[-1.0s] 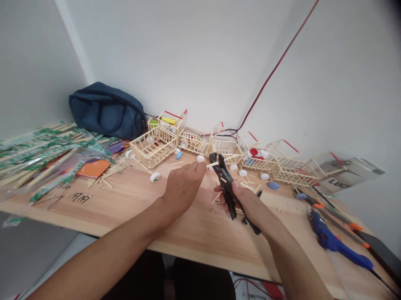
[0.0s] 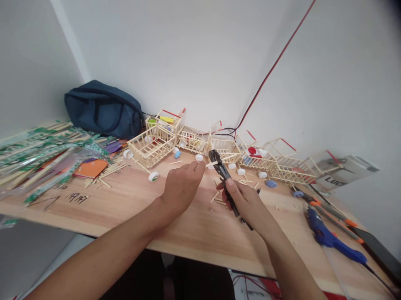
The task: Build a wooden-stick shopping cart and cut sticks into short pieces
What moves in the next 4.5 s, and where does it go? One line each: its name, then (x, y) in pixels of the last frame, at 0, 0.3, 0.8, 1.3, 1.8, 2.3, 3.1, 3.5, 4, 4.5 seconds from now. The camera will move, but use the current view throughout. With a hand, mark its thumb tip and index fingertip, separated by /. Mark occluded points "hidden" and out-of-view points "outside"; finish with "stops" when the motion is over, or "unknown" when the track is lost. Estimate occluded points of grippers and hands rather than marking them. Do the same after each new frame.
black ratchet cutter: (224, 175) (223, 175) (218, 175) (215, 174) (228, 174) (235, 168) (251, 168) (241, 169) (255, 170) (260, 170)
pair of trimmed wooden sticks: (208, 165) (207, 166) (204, 168) (202, 167) (198, 161) (212, 177) (219, 182) (209, 186) (180, 191) (174, 192)
left hand: (196, 172)/(198, 172) (197, 172)/(197, 173) (192, 175)/(195, 176) (190, 173)/(192, 176) (194, 166)/(193, 173) (219, 182)/(214, 192) (221, 196)/(214, 201) (206, 203)/(196, 210) (180, 206)/(169, 215) (166, 176)/(166, 177)
right hand: (226, 180)/(219, 192) (225, 180)/(221, 195) (218, 178)/(222, 201) (216, 178)/(217, 201) (230, 173)/(224, 193) (218, 174)/(217, 185) (235, 170)/(233, 179) (231, 173)/(226, 179) (241, 172)/(234, 173) (247, 172)/(238, 171)

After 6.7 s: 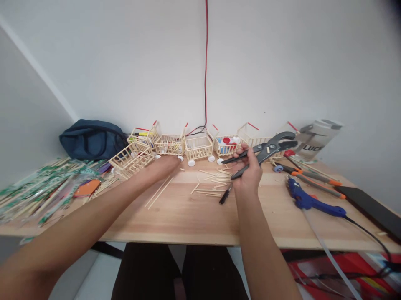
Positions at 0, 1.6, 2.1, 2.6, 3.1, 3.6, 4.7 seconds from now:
black ratchet cutter: (262, 152) (206, 137) (209, 145) (210, 154) (226, 146) (233, 148) (204, 155)
black pen: (230, 188) (249, 178) stops
left hand: (174, 166)/(181, 167) (260, 197)/(252, 194) (211, 189)/(215, 192) (203, 185)/(202, 173) (173, 191)/(178, 184) (193, 192)/(198, 194) (79, 196)/(85, 191)
right hand: (251, 146)/(244, 147) (198, 147)/(196, 155) (202, 151)/(200, 160) (205, 149)/(200, 162) (224, 143)/(215, 153) (229, 144)/(222, 152) (199, 158)/(193, 167)

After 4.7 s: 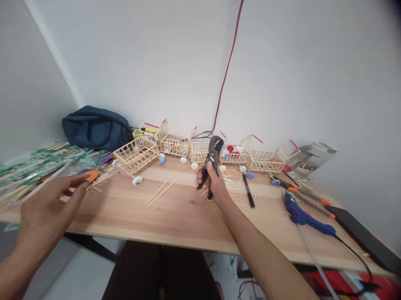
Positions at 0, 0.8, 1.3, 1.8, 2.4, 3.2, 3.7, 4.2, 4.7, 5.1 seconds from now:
black ratchet cutter: (212, 160) (214, 161) (212, 160) (220, 162) (217, 162) (210, 164) (220, 161) (256, 150) (212, 176) (208, 183)
black pen: (248, 191) (247, 182) (228, 173) (206, 161) (204, 166) (198, 169) (206, 167) (242, 151) (202, 185) (196, 189)
black pen cap: (251, 201) hidden hidden (197, 176) (198, 179) (194, 184) (197, 184) (214, 227) (172, 170) (169, 173)
left hand: (82, 185)/(86, 181) (262, 204)/(259, 201) unknown
right hand: (208, 162)/(200, 170) (206, 162)/(202, 170) (203, 163)/(201, 170) (207, 162)/(203, 166) (202, 167)/(200, 167) (196, 170)/(195, 175) (205, 163)/(204, 166) (241, 145)/(239, 152) (202, 185)/(198, 194) (198, 193)/(195, 202)

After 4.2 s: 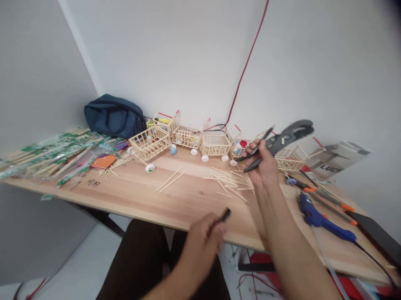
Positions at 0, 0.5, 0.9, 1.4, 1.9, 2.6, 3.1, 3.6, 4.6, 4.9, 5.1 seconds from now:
black ratchet cutter: (276, 143) (226, 167) (221, 173) (211, 173) (201, 174) (210, 170) (208, 172) (229, 160) (251, 161) stops
black pen: (259, 145) (214, 175) (207, 179) (200, 184) (197, 189) (199, 178) (198, 180) (99, 115) (212, 139) (212, 141) (211, 143)
black pen cap: (224, 217) (185, 158) (181, 161) (182, 173) (184, 182) (185, 165) (185, 166) (65, 104) hidden hidden hidden
left hand: (223, 222)/(220, 237) (183, 163)/(189, 156) (176, 164)/(186, 158) (182, 177)/(189, 171) (183, 179)/(187, 180) (136, 145)/(132, 165) (195, 179)/(196, 177) (91, 105)/(99, 115) (212, 138)/(214, 137) (211, 142)/(213, 139) (207, 141)/(212, 138)
right hand: (259, 137)/(256, 145) (216, 175)/(211, 183) (210, 182)/(207, 191) (202, 185)/(200, 193) (192, 186)/(193, 192) (200, 177)/(200, 184) (199, 180)/(197, 185) (218, 165)/(221, 172) (242, 157)/(241, 159) stops

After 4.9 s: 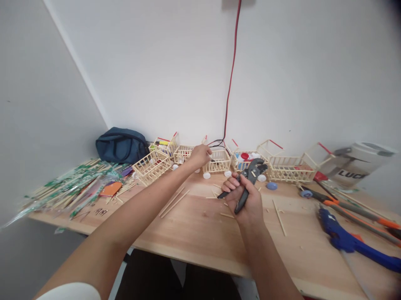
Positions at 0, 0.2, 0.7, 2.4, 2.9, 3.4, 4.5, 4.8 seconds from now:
black ratchet cutter: (248, 178) (247, 179) (247, 179) (230, 180) (228, 180) (229, 179) (247, 177) (254, 191)
left hand: (209, 159)/(212, 156) (205, 159)/(210, 155) (192, 162)/(199, 156) unknown
right hand: (238, 175)/(238, 176) (238, 175)/(237, 177) (238, 174)/(237, 177) (223, 180)/(220, 181) (220, 181)/(218, 181) (221, 180)/(219, 181) (236, 175)/(231, 181) (245, 202)/(253, 199)

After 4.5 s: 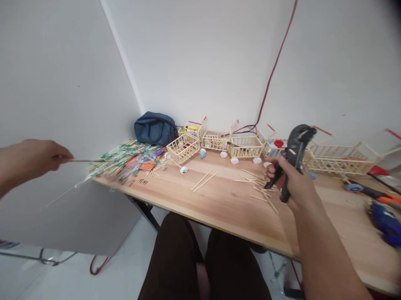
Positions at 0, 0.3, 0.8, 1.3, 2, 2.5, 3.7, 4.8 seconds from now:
black ratchet cutter: (291, 157) (291, 175) (286, 193) (298, 196) (305, 206) stops
pair of long wooden chopsticks: hidden hidden (177, 198) (213, 212) (238, 232) (244, 224) (257, 202) (219, 226)
clear and green chopstick wrapper: hidden hidden (180, 195) (216, 209) (240, 230) (232, 242) (117, 143) hidden
right hand: (276, 155)/(268, 162) (280, 184)/(288, 184) (278, 201)/(295, 192) (282, 196)/(305, 194) (257, 197)/(241, 206) (241, 225)/(224, 220) (300, 208)/(289, 207) (238, 260)/(229, 247)

